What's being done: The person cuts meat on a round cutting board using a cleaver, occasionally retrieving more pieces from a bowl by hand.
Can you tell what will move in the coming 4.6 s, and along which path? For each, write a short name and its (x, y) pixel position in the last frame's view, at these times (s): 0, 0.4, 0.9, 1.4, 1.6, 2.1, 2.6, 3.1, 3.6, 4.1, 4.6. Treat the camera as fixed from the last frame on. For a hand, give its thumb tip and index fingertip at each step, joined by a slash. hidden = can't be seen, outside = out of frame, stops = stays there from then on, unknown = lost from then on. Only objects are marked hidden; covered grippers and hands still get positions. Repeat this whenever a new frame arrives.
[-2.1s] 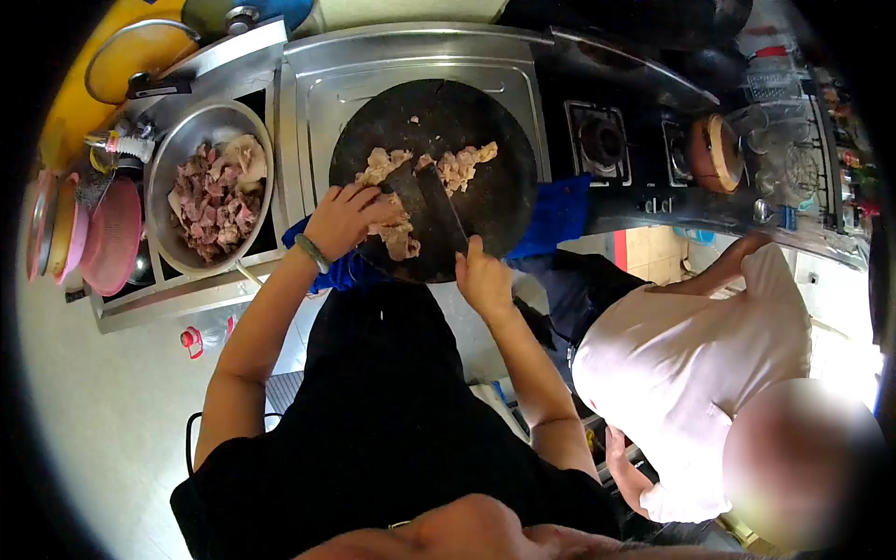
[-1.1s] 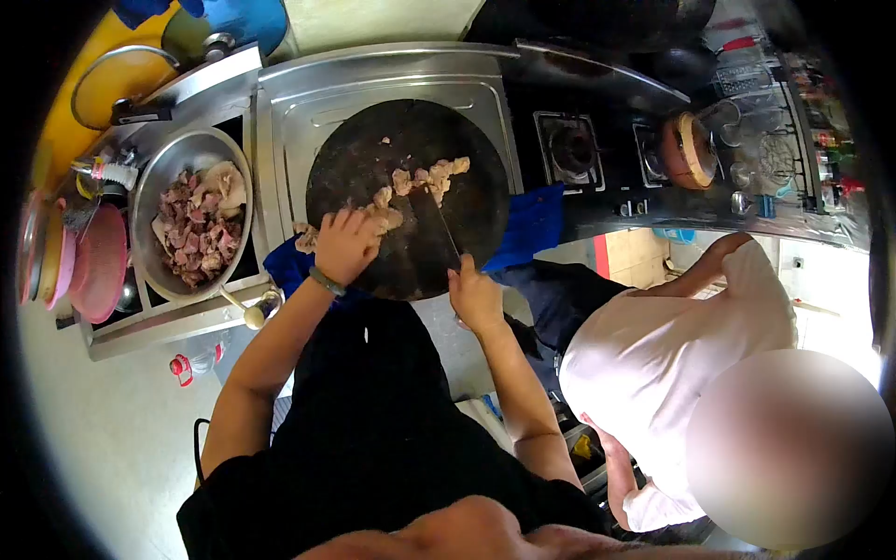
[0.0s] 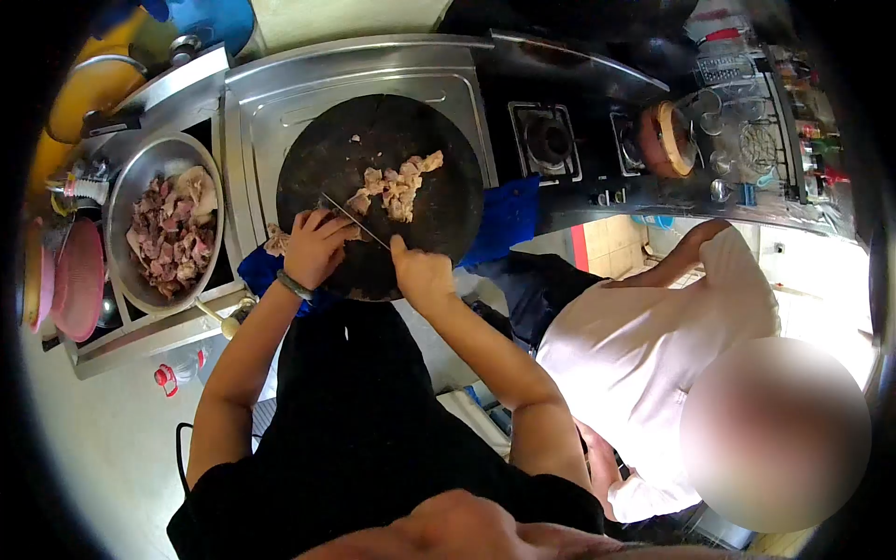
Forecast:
steel cleaver: (360, 224) (353, 215) (396, 244) (377, 244) (359, 182) (376, 258) (345, 222) (377, 237) (386, 243) (374, 251) (368, 249)
left hand: (336, 248)/(354, 228) (337, 251)/(357, 234) (340, 255)/(345, 239) (339, 254)/(347, 237) (340, 254)/(347, 237) (337, 259)/(337, 241) (333, 259)/(327, 236) (325, 265)/(329, 247) (321, 253)/(323, 222) (335, 256)/(338, 232) (336, 254)/(337, 231)
right hand: (408, 259)/(402, 247) (398, 253)/(393, 234) (408, 290)/(421, 281) (388, 289)/(405, 269) (362, 235)/(380, 218) (395, 304)/(410, 291) (369, 273)/(380, 260) (391, 279)/(403, 265) (406, 290)/(420, 275) (397, 297)/(410, 284) (390, 290)/(403, 274)

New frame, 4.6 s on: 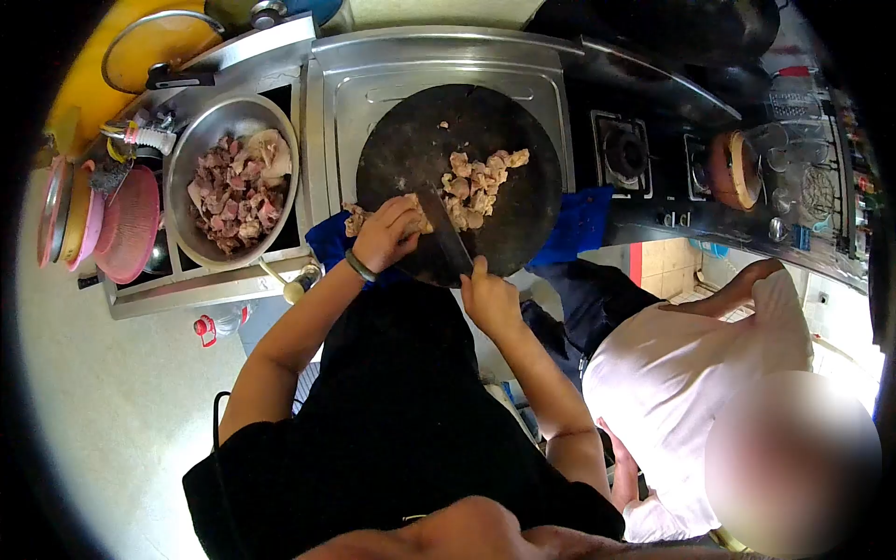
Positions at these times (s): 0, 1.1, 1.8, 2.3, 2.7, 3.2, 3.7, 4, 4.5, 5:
steel cleaver: (447, 235) (417, 176) (478, 258) (468, 257) (452, 252) (447, 230) (451, 242) (483, 238) (469, 237) (446, 230)
long strip of meat: (392, 216) (387, 218) (411, 155) (417, 155) (417, 155) (417, 155) (417, 155) (417, 155) (406, 182) (391, 196)
left hand: (413, 236)/(418, 213) (411, 236)/(415, 214) (422, 194)/(438, 175) (418, 233)/(415, 218) (417, 236)/(419, 223) (416, 237)/(420, 221) (415, 230)/(413, 217) (442, 220)/(435, 201) (414, 203)/(418, 183) (413, 218)/(413, 208)
right hand: (462, 278)/(478, 265) (435, 231)/(445, 210) (486, 300)/(501, 295) (480, 304)/(493, 286) (467, 300)/(478, 286) (461, 282)/(473, 267) (463, 288)/(475, 270) (485, 287)/(503, 273) (481, 277)/(495, 265) (465, 275)/(476, 263)

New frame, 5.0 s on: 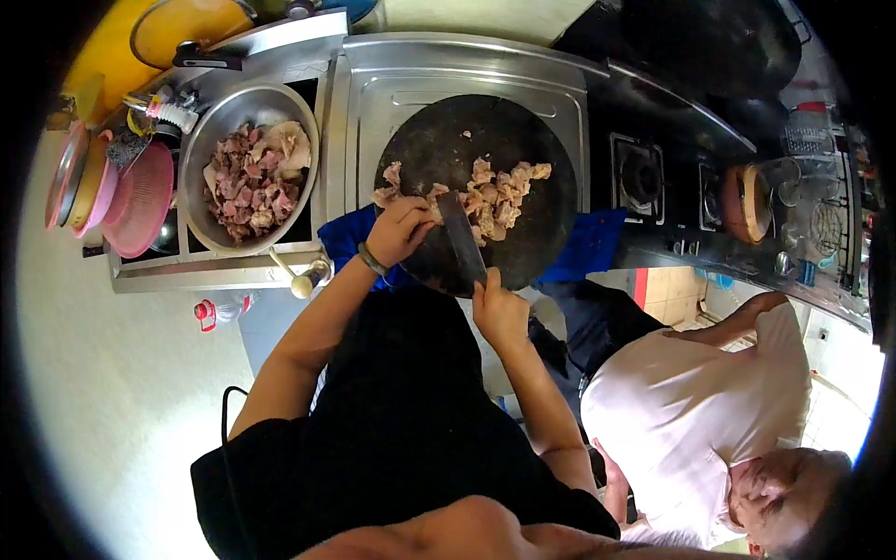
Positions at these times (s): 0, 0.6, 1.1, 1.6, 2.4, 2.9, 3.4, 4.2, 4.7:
steel cleaver: (462, 239) (451, 212) (452, 219) (470, 260) (481, 228) (467, 261) (441, 224) (479, 205) (453, 251)
long strip of meat: (410, 200) (406, 194) (408, 193) (405, 200) (423, 216) (414, 227) (413, 226) (421, 215) (404, 233)
left hand: (429, 225)/(431, 214) (432, 219)/(429, 209) (429, 217)/(430, 207) (425, 221)/(426, 208) (449, 238)/(450, 217) (431, 251)/(438, 240) (431, 252)/(440, 239) (434, 244)/(444, 217) (406, 252)/(417, 233)
right hand: (476, 286)/(489, 275) (464, 261)/(478, 243) (464, 277)/(478, 255) (480, 298)/(498, 283) (490, 272)/(505, 263) (483, 306)/(495, 303) (470, 278)/(472, 268) (493, 252)/(508, 240) (470, 298)/(482, 293)

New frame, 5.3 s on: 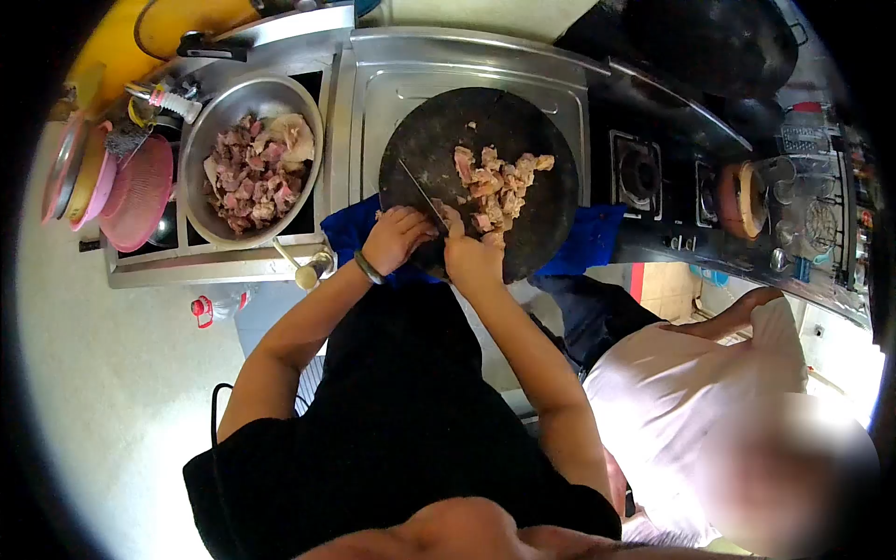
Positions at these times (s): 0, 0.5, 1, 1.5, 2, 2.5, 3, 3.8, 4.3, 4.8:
steel cleaver: (424, 196) (483, 239) (456, 250) (426, 189) (515, 249) (513, 246) (504, 240) (279, 147) (543, 191) (530, 184)
long strip of meat: (407, 221) (427, 214) (421, 216) (413, 217) (421, 200) hidden hidden hidden hidden hidden
pile of chopped meat pieces: (498, 189) (498, 189) (498, 189) (498, 189) (498, 189) (522, 197) (504, 192) (227, 167) hidden hidden
small batch of chopped meat pieces: hidden hidden hidden hidden hidden hidden hidden (495, 169) (495, 169) (523, 159)
left hand: (425, 239)/(434, 227) (426, 232)/(431, 209) (420, 232)/(424, 216) (420, 225)/(421, 214) (408, 190)/(414, 186) (501, 244)/(511, 191) (518, 232)/(514, 209) (256, 156)/(249, 150) (450, 148)/(445, 112) (539, 187)/(538, 150)
right hand: (448, 242)/(458, 232) (492, 281)/(508, 271) (472, 293)/(485, 286) (443, 245)/(454, 227) (504, 292)/(510, 284) (499, 277)/(499, 278) (489, 266)/(492, 267) (299, 172)/(304, 166) (529, 231)/(534, 228) (533, 207)/(529, 212)

